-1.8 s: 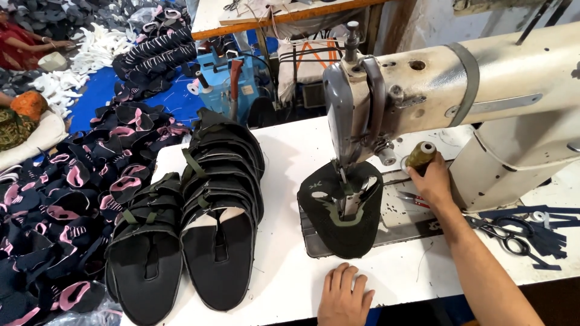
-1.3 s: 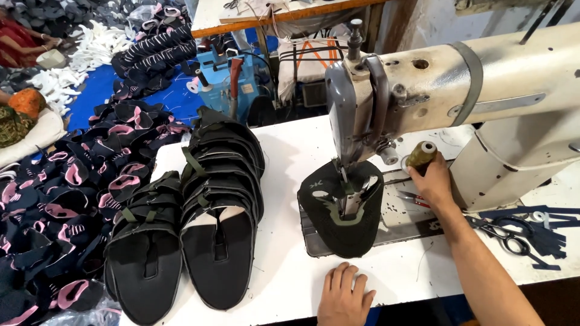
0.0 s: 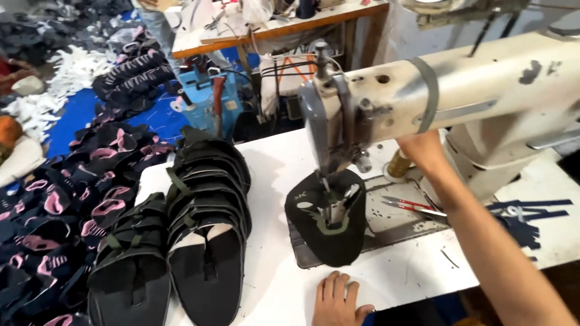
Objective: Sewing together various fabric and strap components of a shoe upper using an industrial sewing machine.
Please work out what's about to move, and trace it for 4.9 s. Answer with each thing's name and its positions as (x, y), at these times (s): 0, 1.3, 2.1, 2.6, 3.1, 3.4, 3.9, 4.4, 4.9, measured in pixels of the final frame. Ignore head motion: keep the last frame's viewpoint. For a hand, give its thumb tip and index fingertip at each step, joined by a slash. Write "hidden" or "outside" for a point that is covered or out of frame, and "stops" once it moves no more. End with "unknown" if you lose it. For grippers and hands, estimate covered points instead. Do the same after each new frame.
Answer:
olive-gold thread cone: (399, 164) (399, 164) (399, 164) (387, 176) (401, 228) (351, 300) (160, 205) (28, 207) (4, 228)
left hand: (373, 304)/(353, 285) (369, 306)/(350, 285) (367, 302)/(349, 284) (366, 300)/(349, 283) (358, 307)/(336, 274) (359, 325)/(335, 286) (152, 221)/(140, 214) (2, 200)/(23, 201) outside
right hand: (391, 124)/(401, 99) (376, 148)/(384, 147) (380, 149)/(386, 149) (387, 152)/(390, 148) (421, 206)/(418, 201) (364, 278)/(358, 274) (364, 258)/(362, 245) (371, 259)/(365, 256) (372, 259)/(366, 256)

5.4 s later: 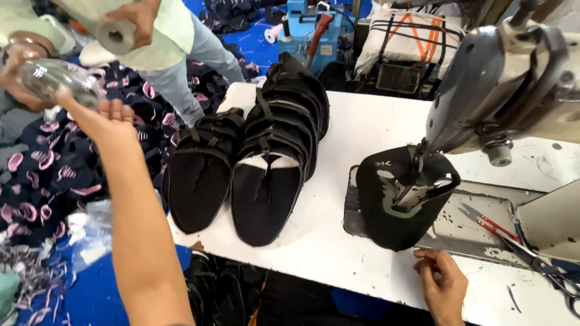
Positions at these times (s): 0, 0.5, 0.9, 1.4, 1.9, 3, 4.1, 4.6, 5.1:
dark green thread cone: (59, 83) (392, 248) (403, 254) (393, 248) (373, 257) (372, 283) (457, 269) (572, 164) outside
clear plastic wrapper: (59, 81) (394, 247) (403, 253) (391, 246) (364, 249) (365, 258) (359, 267) (369, 285) (366, 262)
left hand: (66, 96)/(89, 96) (373, 269)/(373, 239) (390, 281)/(396, 237) (383, 271)/(381, 230) (334, 224)/(352, 233) (348, 242)/(360, 244) (318, 208)/(328, 221) (362, 249)/(356, 254) (359, 249)/(354, 253)
right hand: (426, 261)/(422, 257) (439, 280)/(450, 230) (423, 275)/(446, 235) (409, 273)/(407, 244) (389, 283)/(391, 262) (369, 293)/(363, 265) (473, 282)/(429, 250) (565, 189)/(557, 161) outside

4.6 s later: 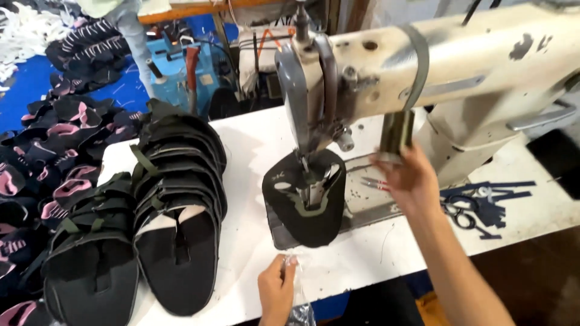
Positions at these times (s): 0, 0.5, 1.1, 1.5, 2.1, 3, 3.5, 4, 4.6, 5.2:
dark green thread cone: (396, 134) outside (394, 129) (382, 132) stops
clear plastic wrapper: (297, 294) (293, 272) (306, 284) (303, 284) (345, 265) (393, 284) (422, 295) hidden hidden hidden
black shoe upper with green trim: (305, 197) (305, 197) (305, 197) (305, 197) (305, 197) (305, 197) (302, 202) (304, 199) (296, 188) (298, 184)
left hand: (292, 258)/(291, 266) (292, 260)/(290, 265) (298, 260)/(298, 266) (294, 259)/(293, 263) (349, 286)/(351, 265) (272, 254)/(281, 249) (291, 164)/(295, 148) (294, 161)/(300, 153) (288, 173)/(282, 166) (284, 171)/(280, 164)
right hand: (405, 151)/(396, 131) (425, 14)/(405, 1) (375, 137)/(396, 122) (378, 150)/(402, 133) (346, 270)/(349, 257) (437, 291)/(433, 284) unknown

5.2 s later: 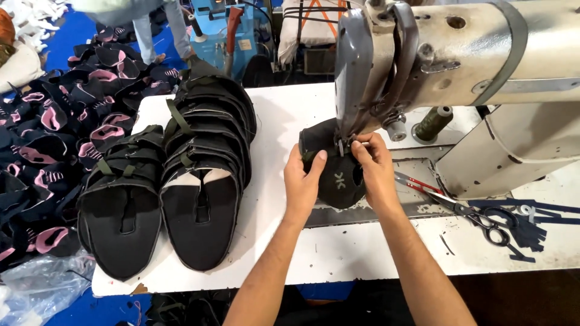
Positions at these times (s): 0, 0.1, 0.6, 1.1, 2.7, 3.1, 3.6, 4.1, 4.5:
black shoe upper with green trim: (335, 166) (334, 165) (332, 163) (346, 163) (323, 117) stops
black shoe upper with green strap: (200, 214) (200, 214) (200, 214) (200, 214) (200, 214) (248, 228) (295, 217) (352, 247) (352, 182)
left hand: (324, 150)/(319, 142) (323, 150)/(320, 140) (303, 150)/(304, 140) (331, 184)/(334, 183) (249, 181)/(237, 170) (303, 234)/(297, 226) (308, 230)/(299, 207) (353, 259)/(341, 224) (341, 167)/(330, 155)
right hand: (356, 144)/(355, 141) (355, 144)/(355, 141) (357, 143)/(356, 139) (364, 192)/(365, 171) (450, 218)/(447, 203) (349, 242)/(343, 227) (382, 235)/(383, 235) (362, 250)/(362, 229) (361, 161)/(370, 149)

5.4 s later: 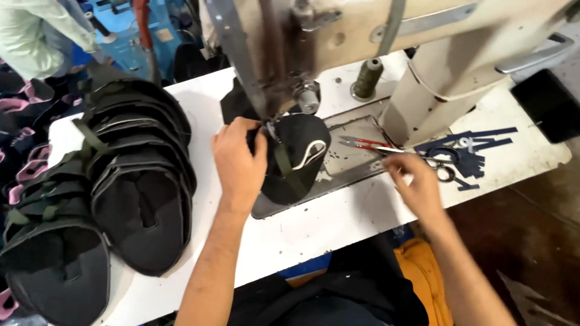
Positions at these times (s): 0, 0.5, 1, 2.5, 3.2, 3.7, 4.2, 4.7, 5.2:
black shoe upper with green strap: (292, 158) (273, 166) stops
red thread snips: (364, 143) (354, 146) (394, 151) (377, 163) (344, 156) stops
black scissors: (426, 160) (426, 160) (431, 159) (379, 144) (378, 159) stops
left hand: (261, 133)/(258, 128) (230, 194)/(208, 184) (247, 232)/(230, 223) (253, 234)/(239, 223) (251, 232)/(238, 224) unknown
right hand: (391, 165)/(387, 159) (362, 151)/(364, 145) (394, 156)/(403, 147) (393, 167)/(399, 161) (442, 146)/(438, 137) (494, 61)/(499, 56) (492, 64)/(485, 62) (481, 83)/(492, 68) (332, 176)/(325, 165)

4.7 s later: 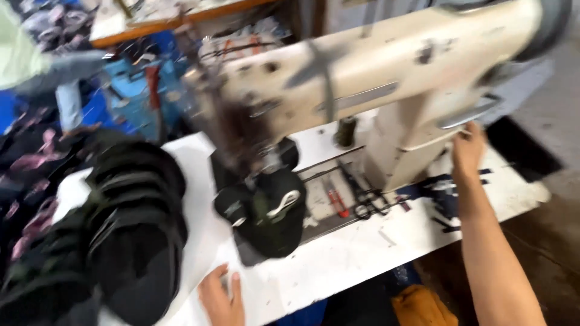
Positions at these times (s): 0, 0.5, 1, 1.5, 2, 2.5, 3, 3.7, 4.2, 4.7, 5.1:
black shoe upper with green trim: (245, 163) (245, 163) (245, 163) (245, 163) (260, 151) (241, 133) hidden hidden hidden hidden hidden
black shoe upper with green strap: (265, 213) (265, 213) (272, 225) (271, 224) (271, 224) (271, 224) (279, 231) (279, 224) (275, 226) (277, 226) (272, 228)
red thread snips: (335, 197) (335, 197) (332, 191) (327, 182) (319, 169) (303, 191) (274, 231) stops
left hand: (236, 274)/(225, 265) (213, 262)/(206, 252) (249, 235)/(254, 217) (230, 183)/(215, 168) (260, 161)/(243, 147) (239, 144)/(218, 136) (263, 216)/(267, 207) (254, 225)/(258, 221) (256, 228)/(261, 223) (259, 226)/(263, 217) (260, 227)/(263, 217)
right hand: (456, 135)/(463, 122) (313, 220)/(306, 210) (276, 200)/(279, 182) (329, 198)/(333, 189) (326, 174)/(331, 166) (281, 179)/(286, 169) (303, 179)/(303, 174) (279, 187)/(283, 180) (283, 203)/(286, 179) (279, 193)/(281, 181) (409, 168)/(411, 153)

